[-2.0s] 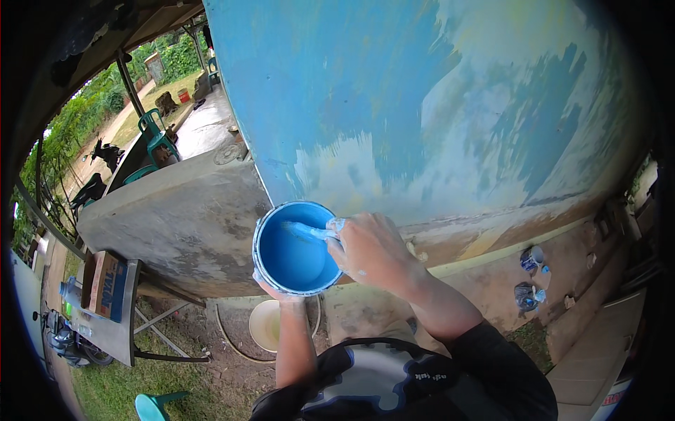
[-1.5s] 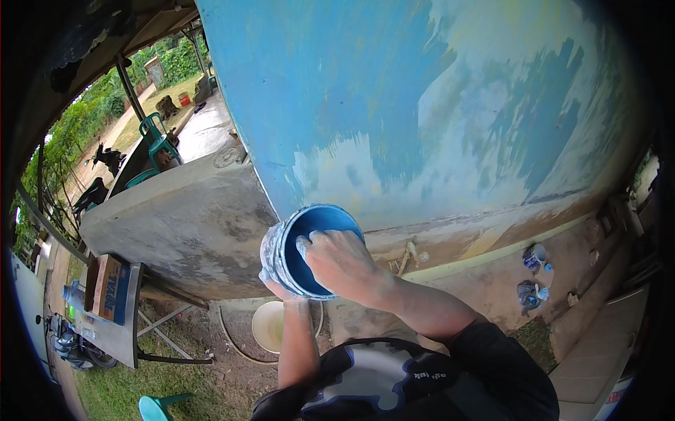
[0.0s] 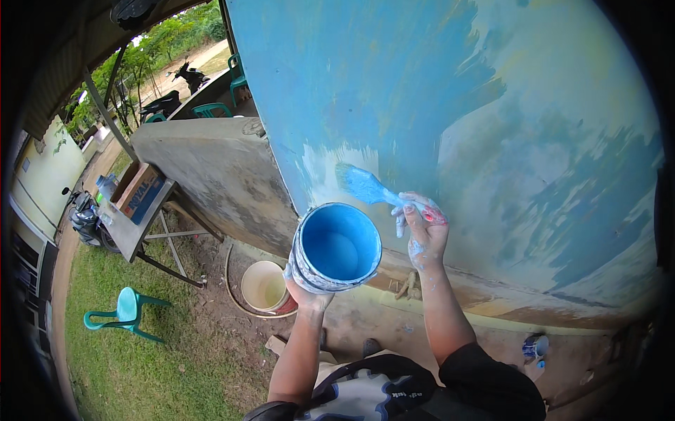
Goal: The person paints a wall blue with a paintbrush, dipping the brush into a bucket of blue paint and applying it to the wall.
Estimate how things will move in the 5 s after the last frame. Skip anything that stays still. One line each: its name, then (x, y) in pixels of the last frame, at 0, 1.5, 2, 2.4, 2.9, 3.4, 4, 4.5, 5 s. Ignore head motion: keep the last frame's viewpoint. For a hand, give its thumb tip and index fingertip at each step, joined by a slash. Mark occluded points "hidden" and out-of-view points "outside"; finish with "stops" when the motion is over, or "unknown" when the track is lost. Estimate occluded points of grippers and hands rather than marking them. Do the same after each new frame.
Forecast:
paint-splattered bucket of blue paint: (334, 248) (299, 306) (298, 305) (296, 298) (298, 297) (302, 286) (313, 283) (307, 287) (309, 276)
paintbrush with red-tipped handle: (386, 195) (385, 172) (394, 168) (388, 171) (408, 161) (403, 180) (389, 224) (385, 238) (416, 222)
left hand: (286, 261)/(305, 241) (261, 325)/(272, 304) (258, 325)/(270, 302) (256, 319)/(268, 297) (258, 319)/(270, 297) (261, 308)/(276, 285) (271, 304)/(286, 282) (266, 307)/(282, 285) (267, 291)/(288, 270)
right hand: (406, 207)/(401, 195) (379, 186)/(381, 174) (394, 175)/(398, 165) (384, 180)/(389, 168) (401, 166)/(407, 159) (398, 190)/(401, 181) (391, 230)/(390, 221) (388, 247)/(385, 238) (422, 235)/(424, 229)

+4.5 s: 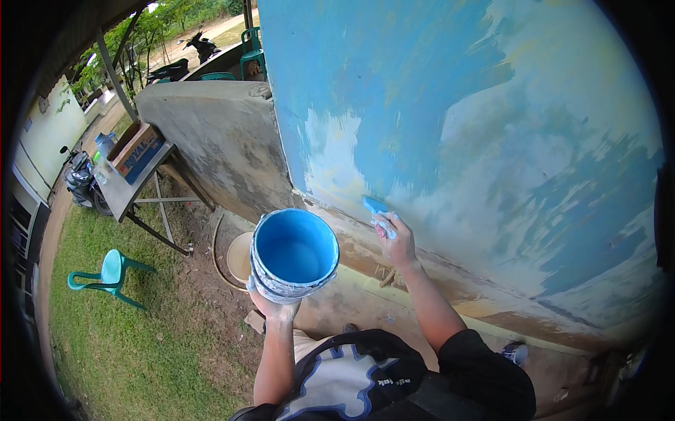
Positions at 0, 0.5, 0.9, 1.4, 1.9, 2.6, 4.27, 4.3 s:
paint-splattered bucket of blue paint: (294, 256) (297, 245) (317, 228) (311, 220) (315, 221) (367, 225) (312, 238) (312, 237)
paintbrush with red-tipped handle: (379, 215) (412, 200) (399, 208) (398, 210) (415, 204) (423, 220) (352, 208) (346, 210)
left hand: (250, 272)/(269, 251) (253, 256)/(276, 237) (278, 228)/(301, 217) (274, 218)/(303, 209) (278, 216)/(304, 205) (309, 216)/(338, 197) (272, 252)/(288, 233) (272, 249)/(288, 230)
right hand: (380, 224)/(379, 214) (417, 214)/(420, 207) (401, 226)/(400, 214) (392, 231)/(394, 218) (412, 221)/(413, 210) (430, 211)/(431, 214) (372, 208)/(373, 200) (366, 208)/(367, 200)

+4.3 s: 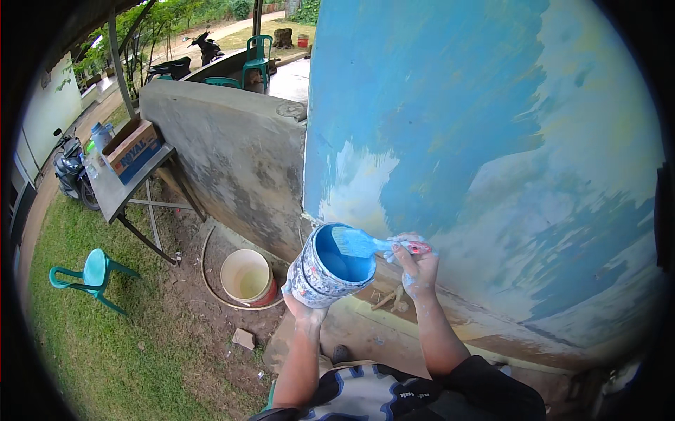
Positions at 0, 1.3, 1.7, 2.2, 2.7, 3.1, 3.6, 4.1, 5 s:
paint-splattered bucket of blue paint: (330, 265) (292, 268) (292, 267) (288, 268) (290, 273) (278, 279) (270, 286) (274, 288) (284, 273)
paintbrush with red-tipped handle: (379, 245) (397, 189) (407, 176) (407, 186) (356, 212) (351, 211) (340, 215) (340, 207) (355, 174)
left hand: (289, 275)/(306, 257) (251, 279)/(267, 260) (248, 278)/(265, 257) (245, 282)/(262, 262) (246, 287)/(263, 267) (237, 293)/(250, 273) (234, 300)/(244, 281) (234, 307)/(246, 286) (243, 291)/(258, 268)
right hand: (399, 244)/(399, 237) (386, 207)/(388, 198) (395, 190)/(400, 181) (400, 197)/(407, 189) (349, 231)/(349, 220) (345, 227)/(346, 217) (337, 230)/(339, 221) (334, 222)/(337, 211) (349, 191)/(351, 179)

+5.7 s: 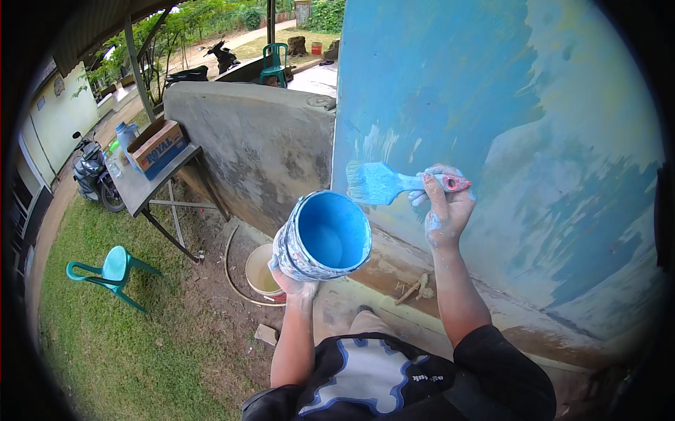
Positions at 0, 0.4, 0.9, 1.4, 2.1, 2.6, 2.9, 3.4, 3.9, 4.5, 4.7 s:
paint-splattered bucket of blue paint: (322, 237) (329, 242) (332, 244) (348, 251) (324, 264) (323, 266) (317, 265) (321, 265) (347, 256) (435, 240) (464, 251)
paintbrush with red-tipped handle: (404, 183) (372, 224) (386, 227) (428, 206) (396, 227) (386, 220) (377, 236) (397, 237) (416, 226) (519, 235) (515, 239)
left hand: (272, 252)/(294, 229) (274, 256)/(299, 227) (278, 259)/(304, 233) (299, 261)/(321, 242) (282, 275)/(298, 256) (280, 275)/(295, 258) (277, 275)/(292, 258) (288, 272)/(304, 258) (305, 259)/(323, 245) (390, 222)/(414, 212) (426, 222)/(450, 215)
right hand: (421, 176)/(424, 171) (374, 212)/(379, 211) (393, 217)/(394, 215) (441, 208)/(440, 206) (397, 237)/(394, 228) (384, 234)/(384, 222) (372, 249)/(373, 239) (393, 249)/(394, 238) (416, 238)/(417, 229) (531, 233)/(532, 227) (516, 252)/(517, 241)

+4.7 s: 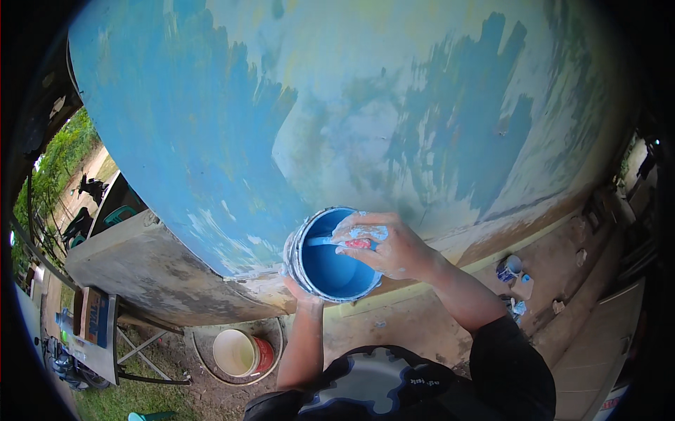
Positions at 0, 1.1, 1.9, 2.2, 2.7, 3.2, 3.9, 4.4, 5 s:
paint-splattered bucket of blue paint: (332, 255) (384, 237) (315, 247) (290, 252) (282, 261) (284, 262) (293, 261) (298, 266) (286, 264)
paintbrush with red-tipped handle: (335, 241) (433, 231) (390, 186) (377, 224) (364, 232) (367, 241) (386, 209) (381, 231) (386, 252)
left hand: (278, 259)/(299, 234) (341, 246)/(363, 224) (274, 256)/(296, 237) (256, 257)/(278, 245) (251, 262)/(272, 253) (252, 264)/(271, 254) (262, 263)/(285, 254) (267, 270)/(291, 259) (255, 268)/(281, 257)
right hand: (345, 252)/(339, 240) (433, 253)/(439, 244) (409, 193)/(406, 187) (384, 227)/(383, 224) (372, 234)/(372, 230) (368, 242)/(371, 240) (393, 218)/(393, 213) (385, 235)/(384, 231) (388, 256)/(387, 253)

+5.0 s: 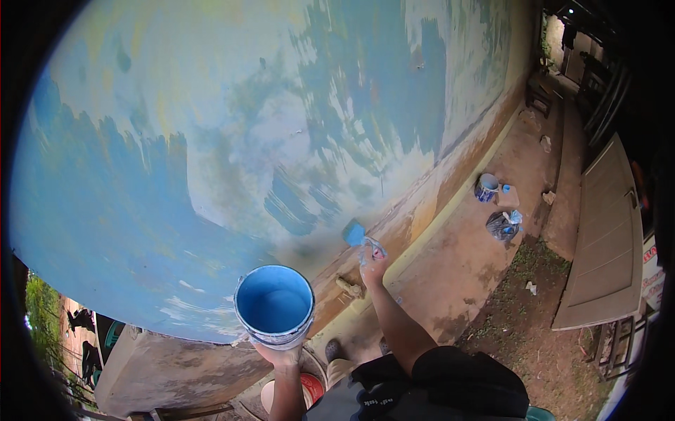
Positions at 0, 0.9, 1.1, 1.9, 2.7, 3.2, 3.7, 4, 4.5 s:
paint-splattered bucket of blue paint: (274, 306) (338, 239) (371, 214) (407, 204) (399, 225) (394, 232) (383, 226) (372, 228) (377, 242)
paintbrush with red-tipped handle: (362, 240) (406, 166) (426, 174) (450, 191) (402, 220) (421, 222) (417, 231) (402, 227) (369, 252)
left hand: (249, 325)/(265, 302) (296, 256)/(318, 232) (317, 231)/(345, 204) (333, 218)/(364, 188) (342, 232)/(370, 208) (343, 237)/(367, 216) (337, 237)/(356, 214) (327, 245)/(348, 218) (326, 252)/(348, 227)
right hand: (366, 242)/(363, 240) (426, 143)/(414, 150) (432, 147)/(434, 165) (445, 182)/(462, 188) (410, 238)/(421, 234) (433, 242)/(423, 217) (424, 252)/(420, 237) (413, 250)/(410, 232) (373, 266)/(373, 254)

